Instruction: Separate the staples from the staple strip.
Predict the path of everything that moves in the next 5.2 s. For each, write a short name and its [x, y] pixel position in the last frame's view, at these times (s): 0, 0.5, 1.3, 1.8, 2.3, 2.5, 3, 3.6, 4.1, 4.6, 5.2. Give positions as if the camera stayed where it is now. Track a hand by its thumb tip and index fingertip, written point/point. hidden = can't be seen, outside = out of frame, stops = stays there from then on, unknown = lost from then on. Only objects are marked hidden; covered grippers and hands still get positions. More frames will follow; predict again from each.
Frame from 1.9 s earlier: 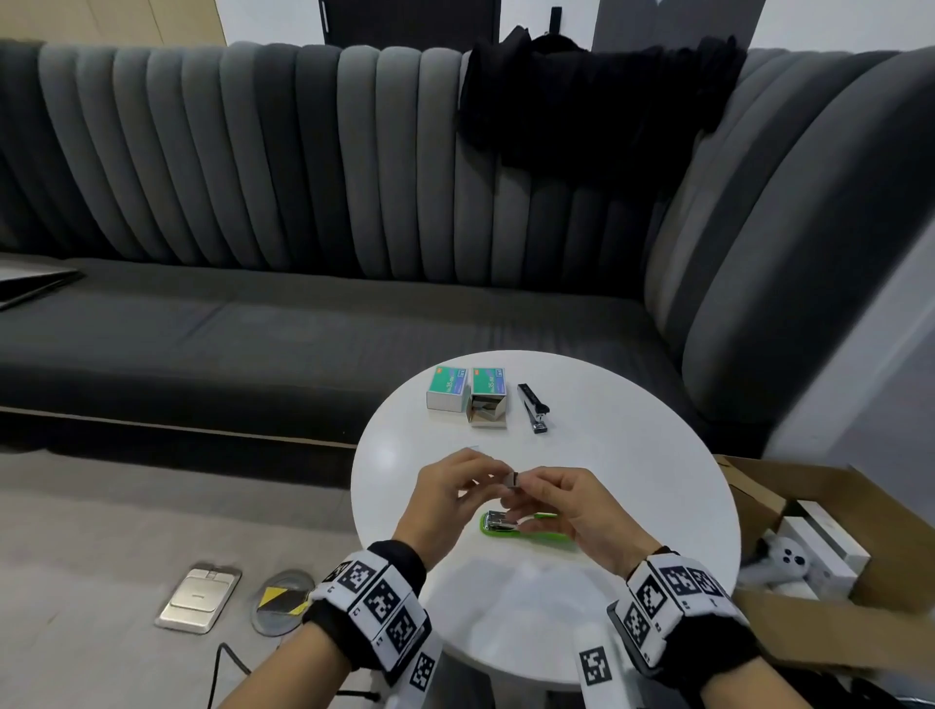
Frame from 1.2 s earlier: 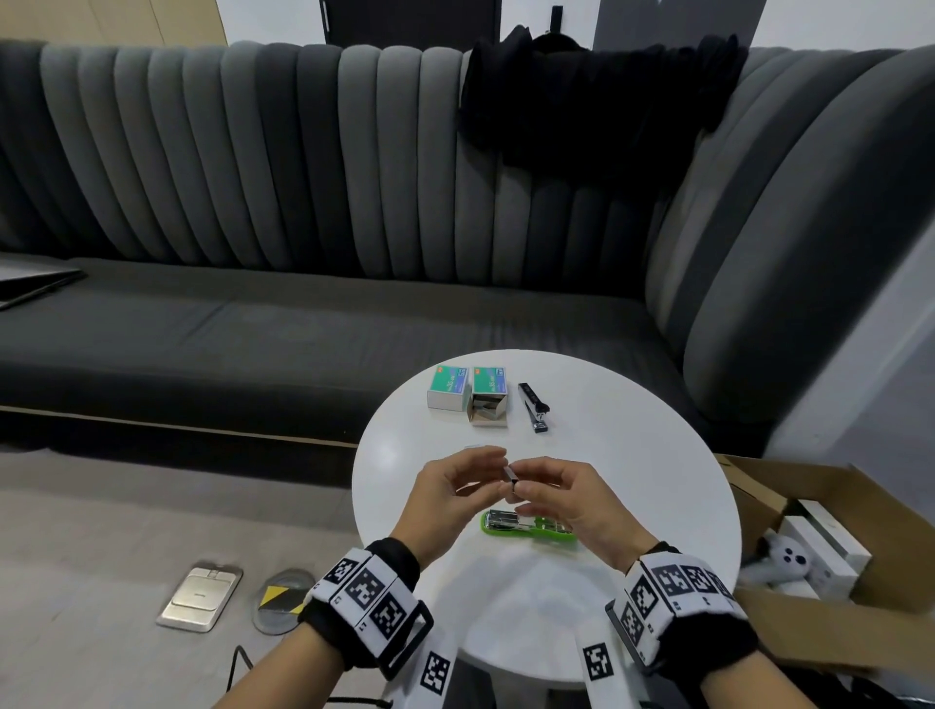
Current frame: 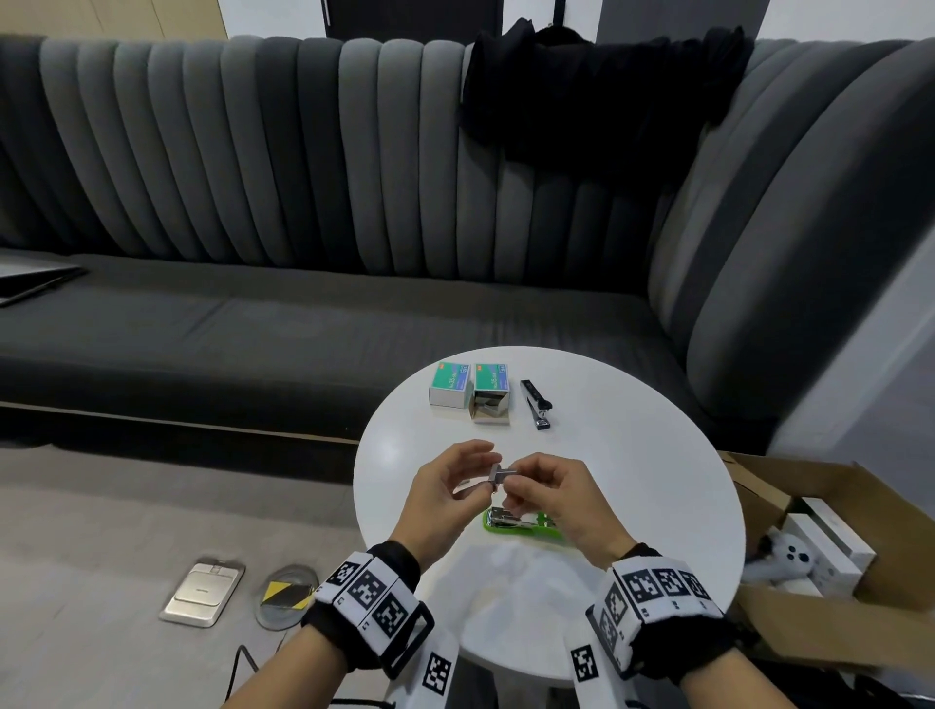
silver staple strip: [500, 475] [502, 479] [498, 483] [505, 495] [542, 473] [536, 476] [527, 477] [511, 480] [506, 481] [521, 481] [536, 481]
short staple strip piece: hidden hidden hidden hidden [451, 501] [460, 500] [480, 497] stops
left hand: [488, 485]/[496, 447] [490, 491]/[498, 456] [495, 487]/[502, 477] [503, 504]/[503, 494] [458, 500]/[459, 495] [461, 497]/[465, 490] [463, 487]/[467, 477] [501, 482]/[512, 487] [496, 474]/[509, 491] [472, 473]/[486, 478] [456, 495]/[454, 478]
right hand: [506, 482]/[503, 482] [509, 482]/[507, 488] [501, 482]/[495, 485] [502, 498]/[495, 499] [541, 470]/[539, 475] [537, 467]/[530, 478] [522, 470]/[522, 478] [502, 491]/[503, 491] [501, 485]/[497, 489] [528, 478]/[511, 482] [542, 485]/[532, 467]

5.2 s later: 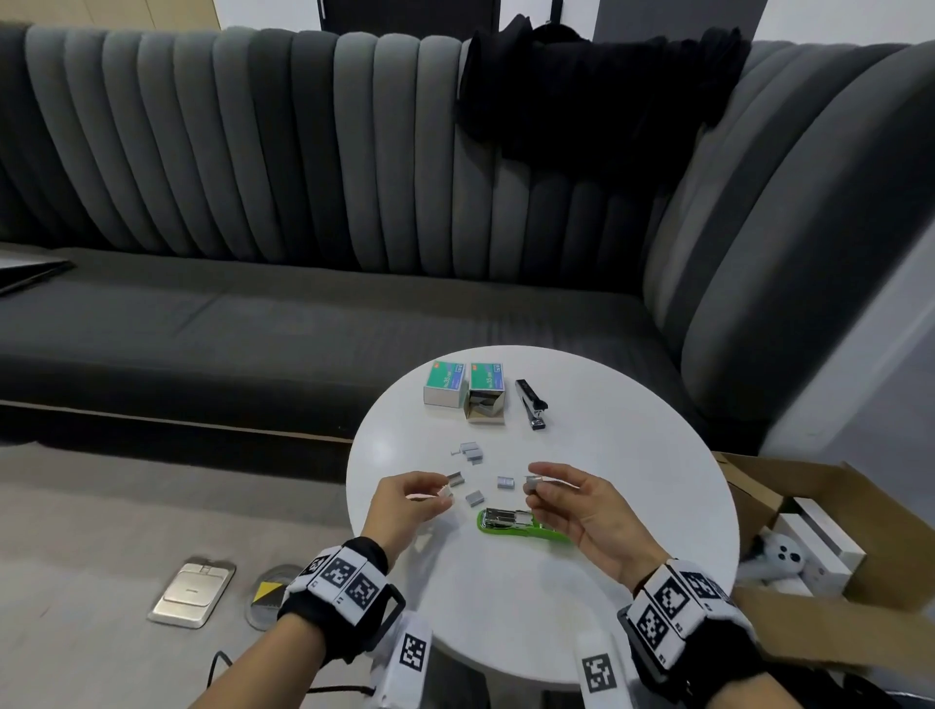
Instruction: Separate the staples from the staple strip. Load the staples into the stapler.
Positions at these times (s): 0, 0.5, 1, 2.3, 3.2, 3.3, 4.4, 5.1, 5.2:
green stapler: [523, 525] [523, 525] [523, 525] [493, 526] [487, 529] stops
silver staple strip: [532, 482] [500, 487] [506, 473] [488, 517] stops
left hand: [450, 496]/[448, 478] [448, 484]/[442, 474] [444, 479]/[440, 467] [491, 528]/[489, 503] stops
right hand: [537, 486]/[528, 468] [501, 489]/[499, 480] [506, 469]/[505, 466] [490, 509]/[489, 504] [494, 516]/[493, 510] stops

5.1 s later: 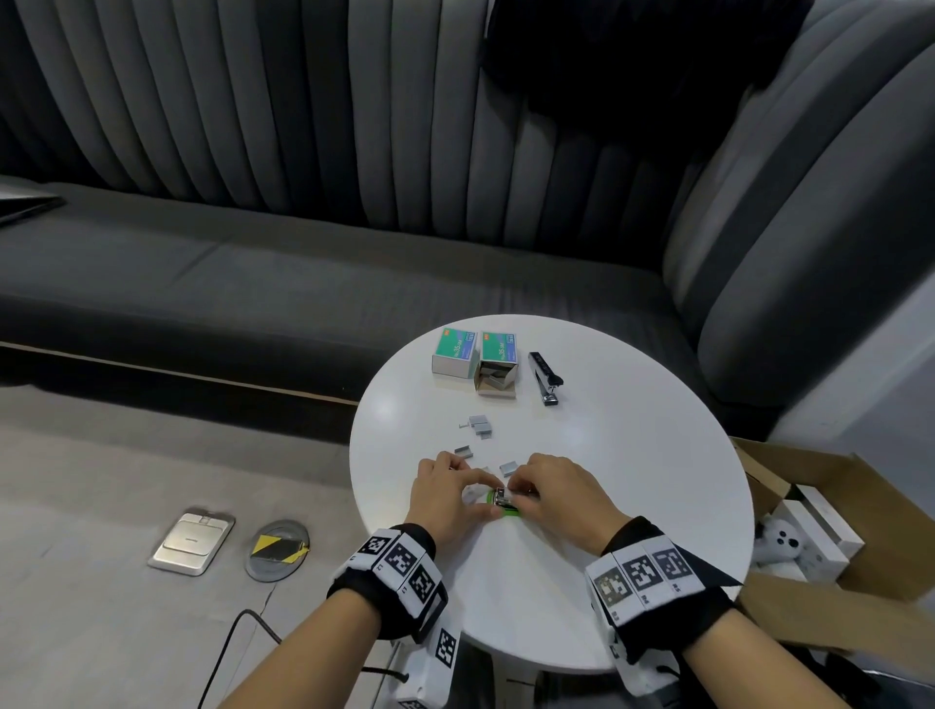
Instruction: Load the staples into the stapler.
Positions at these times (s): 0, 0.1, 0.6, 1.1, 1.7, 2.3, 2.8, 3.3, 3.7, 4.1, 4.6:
green stapler: [504, 503] [507, 503] [522, 504] [522, 505] [524, 503] [513, 492] stops
short staple strip piece: [481, 425] [481, 425] [481, 425] [481, 425] [481, 425] [481, 425] [482, 426] [502, 431] [510, 427] [494, 440] [494, 440]
left hand: [507, 504]/[504, 479] [506, 503]/[504, 479] [505, 503]/[506, 478] [506, 504]/[507, 479] [507, 507]/[505, 478] [473, 510]/[461, 461] [468, 463]/[450, 428] [467, 473]/[469, 443] stops
right hand: [507, 484]/[507, 484] [505, 486]/[506, 485] [546, 493]/[526, 496] [539, 498]/[511, 494] [546, 478]/[514, 466] [479, 470]/[475, 459] [494, 431]/[472, 417] [502, 441]/[494, 427] [517, 420]/[507, 420] [522, 420]/[517, 419] [505, 458]/[505, 459]

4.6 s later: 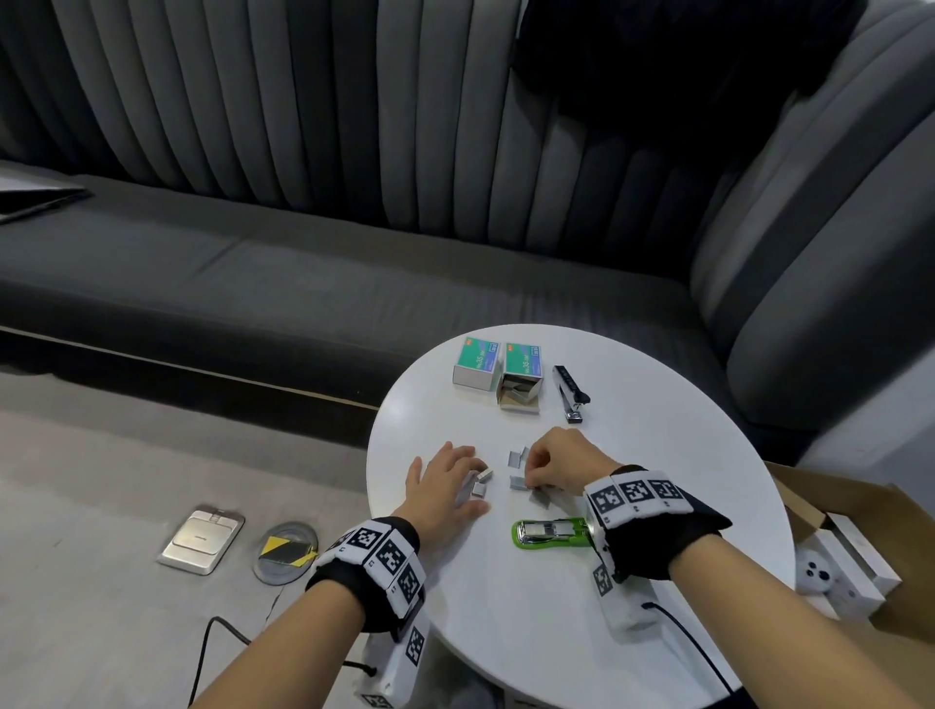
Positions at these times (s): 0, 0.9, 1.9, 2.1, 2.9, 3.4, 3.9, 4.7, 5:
green stapler: [554, 534] [554, 534] [584, 550] [573, 546] [575, 555] [565, 554] [570, 555] [586, 557] [583, 555]
left hand: [486, 495]/[487, 463] [486, 496]/[487, 464] [534, 528]/[530, 476] [549, 537]/[543, 500] [542, 540]/[536, 519] [541, 541]/[536, 525] [540, 538]/[536, 514] stops
right hand: [528, 479]/[528, 480] [553, 479]/[542, 472] [580, 505]/[571, 505] [556, 517]/[543, 508] [560, 521]/[555, 520] [533, 523]/[520, 518] [562, 522]/[556, 525] [576, 490]/[560, 494] [557, 492]/[542, 488]

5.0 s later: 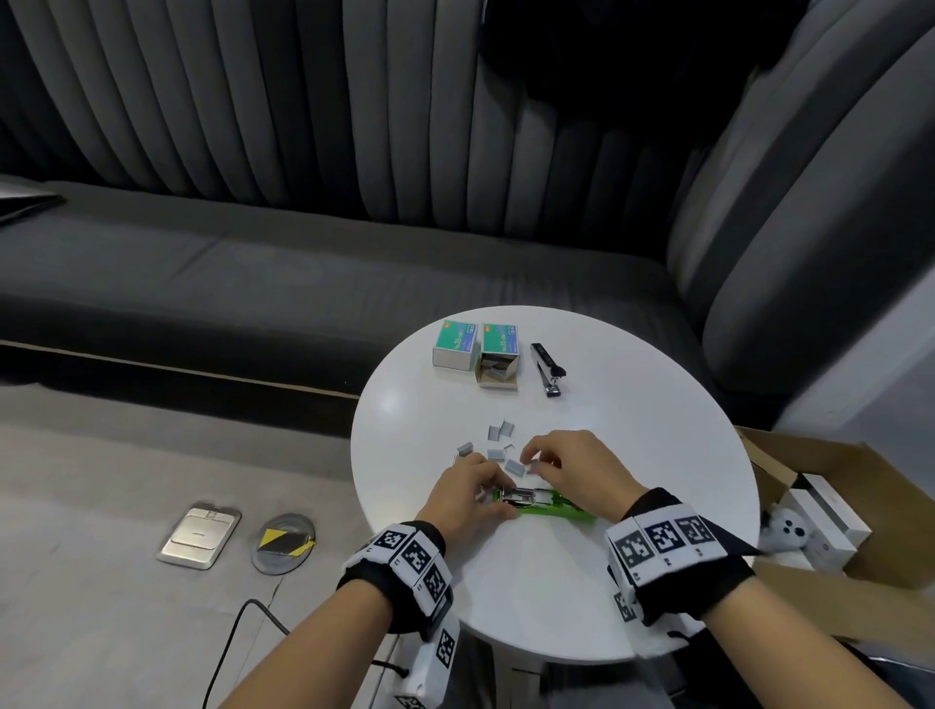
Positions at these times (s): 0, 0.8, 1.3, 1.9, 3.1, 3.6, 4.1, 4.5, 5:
green stapler: [544, 503] [549, 505] [543, 504] [550, 505] [522, 503] [519, 503] [517, 504] [513, 501] [527, 501]
right hand: [532, 459]/[519, 456] [540, 458]/[534, 463] [526, 460]/[523, 457] [545, 481]/[555, 470] [531, 499]/[511, 492] [536, 503]/[524, 488] [526, 505]/[516, 492] [521, 497]/[515, 497] [537, 467]/[524, 460]

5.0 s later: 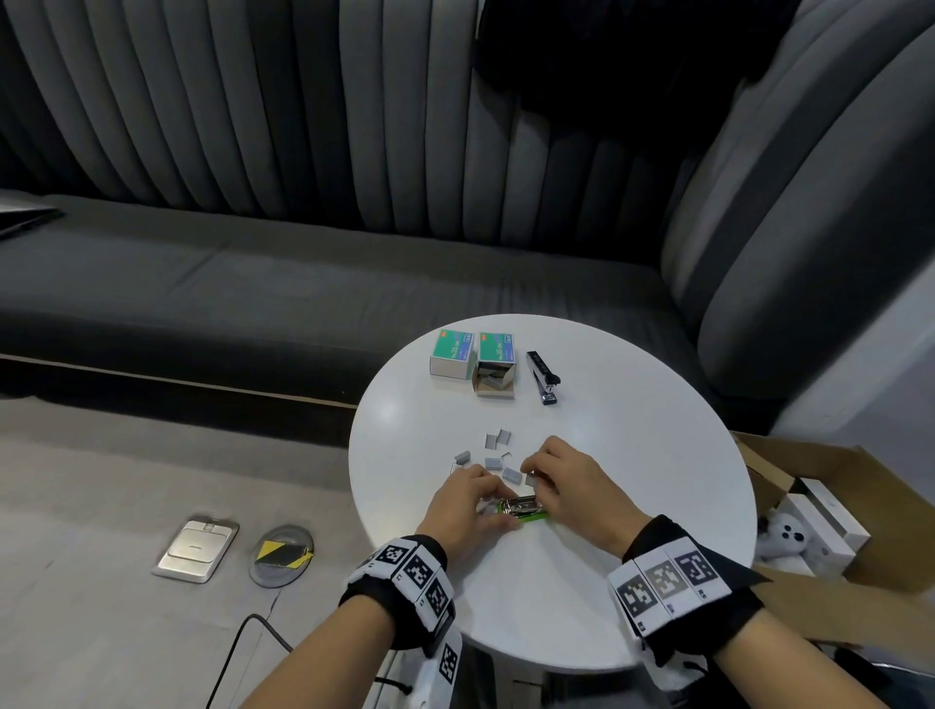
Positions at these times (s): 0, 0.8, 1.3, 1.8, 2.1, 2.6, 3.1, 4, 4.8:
green stapler: [524, 509] [531, 508] [538, 505] [531, 507] [514, 509] [513, 510] [514, 511] [545, 507] [541, 508]
right hand: [534, 474]/[521, 467] [556, 489]/[551, 486] [560, 540]/[555, 533] [547, 522]/[540, 517] [522, 493]/[512, 488] [521, 499]/[507, 493] [516, 499]/[506, 493] [555, 477]/[544, 478] [549, 494]/[545, 488]

